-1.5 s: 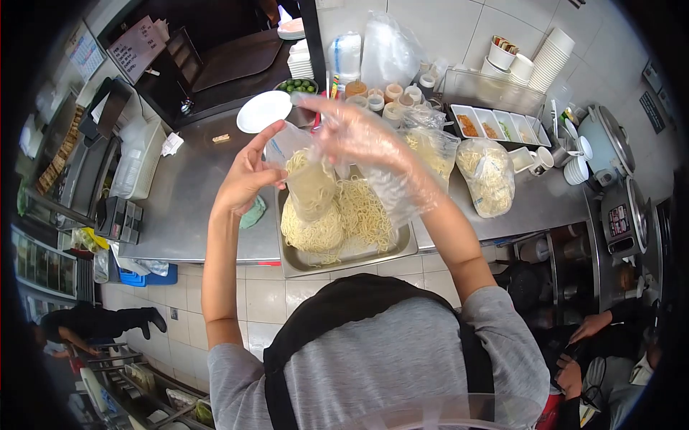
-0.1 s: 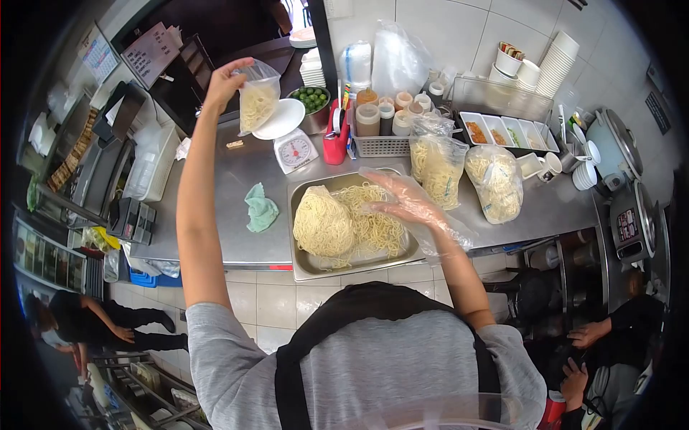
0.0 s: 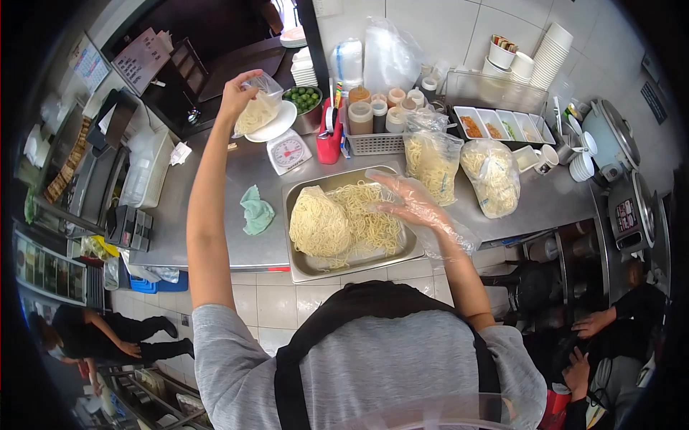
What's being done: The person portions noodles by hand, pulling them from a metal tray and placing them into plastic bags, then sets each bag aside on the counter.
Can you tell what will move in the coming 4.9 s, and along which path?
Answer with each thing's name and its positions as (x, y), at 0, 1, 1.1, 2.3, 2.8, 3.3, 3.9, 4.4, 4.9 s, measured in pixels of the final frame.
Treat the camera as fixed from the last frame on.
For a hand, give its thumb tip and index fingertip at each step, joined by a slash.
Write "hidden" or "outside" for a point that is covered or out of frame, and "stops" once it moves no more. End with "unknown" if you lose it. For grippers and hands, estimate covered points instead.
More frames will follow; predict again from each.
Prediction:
clear plastic bag of noodles: (258, 107) (271, 111) (264, 108) hidden (364, 163) (441, 181) (455, 190) stops
small bunch of noodle strands: hidden (375, 215) (375, 210) hidden (363, 61) hidden hidden hidden hidden
left hand: (255, 90)/(261, 72) (268, 101)/(266, 80) (253, 92)/(250, 74) unknown
right hand: (375, 209)/(373, 174) (370, 219)/(371, 208) (373, 215)/(372, 203) unknown

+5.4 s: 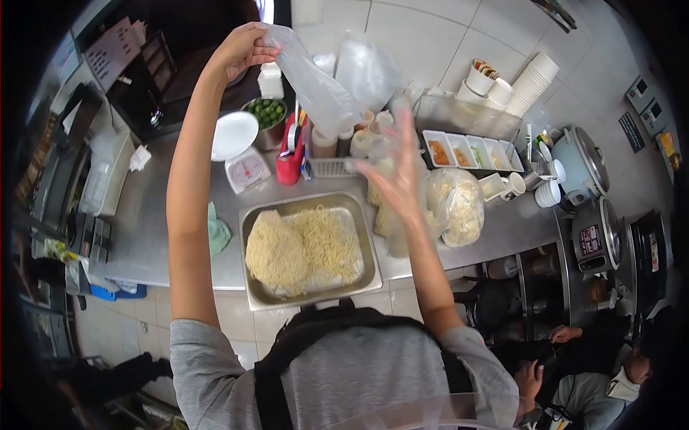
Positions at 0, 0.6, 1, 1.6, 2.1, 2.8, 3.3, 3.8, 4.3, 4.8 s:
empty clear plastic bag: (314, 84) (215, 224) (204, 249) (201, 259) (251, 237) (219, 271) (258, 262) (276, 280) (295, 288) (270, 291)
large clump of noodles: (277, 250) (277, 250) (277, 250) (277, 250) (277, 250) (277, 250) (290, 240) (300, 249) (313, 253) (314, 256)
left hand: (266, 26)/(274, 29) (201, 232)/(194, 211) (195, 263)/(176, 241) (200, 267)/(180, 247) (255, 266)/(240, 237) (243, 241)/(241, 227) (283, 234)/(274, 221) (308, 271)/(301, 240) (327, 283)/(335, 257) (296, 273)/(292, 256)
right hand: (358, 162)/(406, 110) (303, 252)/(284, 205) (332, 251)/(321, 232) (327, 266)/(312, 238) (274, 240)/(273, 223) (276, 276)/(272, 250) (293, 269)/(298, 223) (312, 260)/(310, 227) (341, 244)/(332, 220) (322, 276)/(324, 233)

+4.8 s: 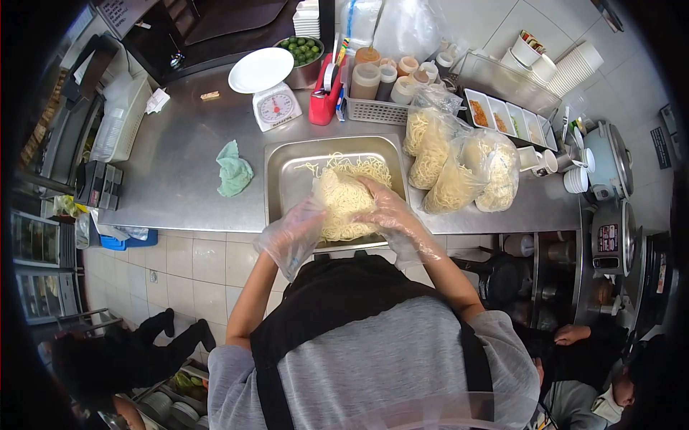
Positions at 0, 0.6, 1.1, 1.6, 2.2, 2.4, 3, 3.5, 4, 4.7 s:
empty clear plastic bag: (293, 235) (297, 236) (292, 220) (279, 216) (291, 218) (301, 218) (306, 217) (302, 216) (304, 222) (310, 212)
large clump of noodles: (343, 201) (329, 196) (312, 195) (301, 191) (311, 190) (333, 194) (337, 198) (334, 201) (336, 197) (342, 186)
left hand: (324, 217)/(320, 199) (329, 242)/(297, 183) (334, 223)/(289, 172) (315, 218)/(283, 173) (332, 228)/(300, 167) (337, 239)/(322, 169) (344, 234)/(334, 171) (341, 228)/(321, 174) (341, 242)/(316, 164) (349, 228)/(334, 175)
right hand: (353, 222)/(358, 177) (347, 224)/(347, 173) (324, 218)/(327, 179) (325, 225)/(317, 160) (341, 227)/(323, 153) (353, 236)/(354, 160) (347, 242)/(336, 173) (350, 234)/(329, 180) (348, 244)/(354, 166) (346, 232)/(341, 168)

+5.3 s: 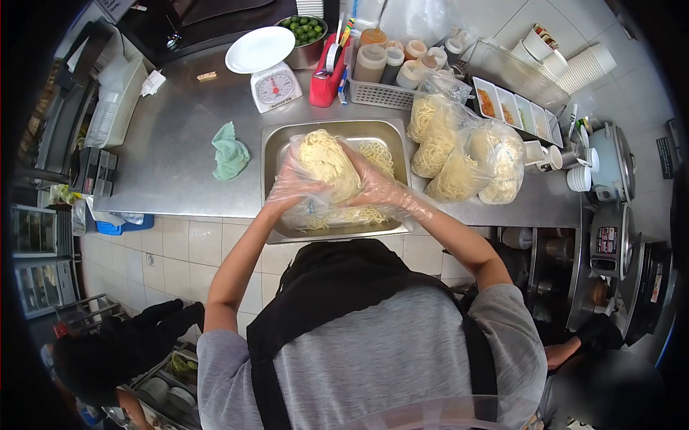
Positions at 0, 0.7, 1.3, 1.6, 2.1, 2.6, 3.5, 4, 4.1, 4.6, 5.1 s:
empty clear plastic bag: (295, 188) (284, 215) (296, 181) (290, 194) (289, 191) (289, 190) (287, 202) (295, 203) (291, 201) (291, 195) (296, 199)
large clump of noodles: (327, 166) (326, 178) (339, 169) (325, 163) (322, 163) (316, 163) (313, 174) (329, 175) (332, 174) (326, 172) (327, 173)
left hand: (333, 184)/(312, 140) (297, 192)/(305, 193) (331, 198)/(325, 139) (328, 209)/(307, 144) (326, 208)/(312, 140) (331, 199)/(306, 147) (324, 204)/(299, 158) (337, 215)/(308, 149) (326, 215)/(306, 151) (318, 186)/(312, 167) (324, 201)/(306, 172)
right hand: (341, 210)/(339, 141) (341, 147)/(333, 155) (359, 137)/(340, 150) (333, 177)/(329, 143) (327, 192)/(323, 131) (322, 188)/(313, 143) (323, 189)/(316, 154) (333, 201)/(332, 149) (337, 188)/(343, 145) (332, 178)/(332, 169) (328, 183)/(344, 165)

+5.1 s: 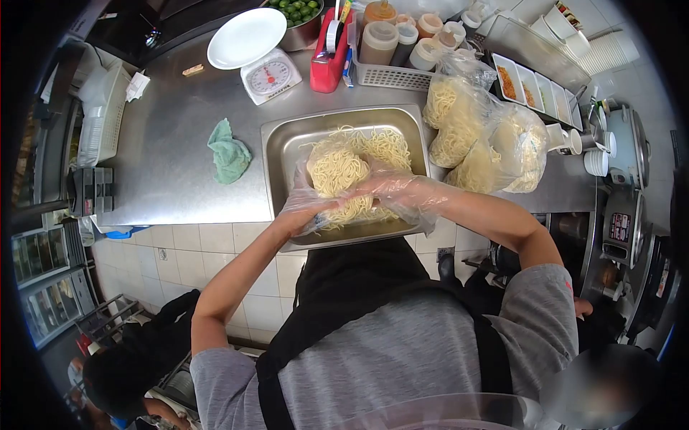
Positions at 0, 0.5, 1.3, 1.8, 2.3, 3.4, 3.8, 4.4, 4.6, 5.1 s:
empty clear plastic bag: (307, 202) (305, 213) (301, 200) (302, 202) (299, 209) (302, 206) (292, 209) (299, 216) (301, 216) (294, 207)
large clump of noodles: (338, 174) (339, 183) (329, 183) (334, 182) (330, 175) (334, 181) (326, 188) (324, 189) (320, 187) (315, 181)
left hand: (338, 205)/(315, 169) (353, 221)/(318, 159) (326, 199)/(332, 172) (326, 185)/(325, 177) (330, 206)/(304, 164) (347, 214)/(324, 161) (332, 226)/(316, 163) (340, 230)/(309, 154) (341, 225)/(313, 160) (329, 206)/(310, 171)
right hand: (342, 196)/(356, 162) (352, 221)/(343, 156) (330, 226)/(312, 157) (345, 216)/(343, 142) (348, 221)/(342, 150) (345, 221)/(337, 140) (349, 230)/(334, 146) (340, 231)/(330, 147) (337, 225)/(328, 146) (327, 221)/(328, 143)

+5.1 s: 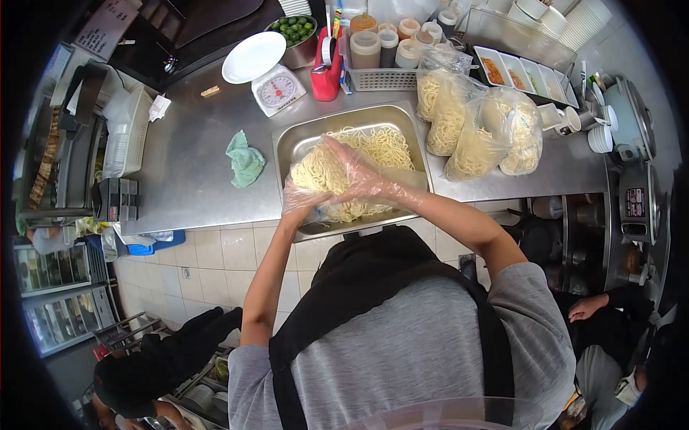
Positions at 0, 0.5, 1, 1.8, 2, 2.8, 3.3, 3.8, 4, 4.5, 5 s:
large clump of noodles: (320, 172) (341, 169) (339, 178) (324, 179) (323, 178) (310, 167) (316, 165) (324, 166) (326, 168) (334, 164) (339, 168)
left hand: (334, 195)/(316, 166) (341, 198)/(331, 164) (355, 224)/(324, 153) (336, 220)/(306, 153) (339, 215)/(313, 154) (323, 184)/(302, 160) (328, 193)/(299, 165) (333, 199)/(304, 161) (337, 205)/(306, 169) (340, 194)/(312, 158) (333, 197)/(320, 165)
right hand: (332, 207)/(327, 136) (351, 211)/(347, 141) (329, 185)/(341, 138) (337, 218)/(326, 139) (335, 215)/(326, 139) (319, 186)/(316, 145) (322, 175)/(325, 133) (334, 170)/(340, 133) (334, 180)/(334, 137) (356, 184)/(355, 123) (352, 195)/(343, 153)

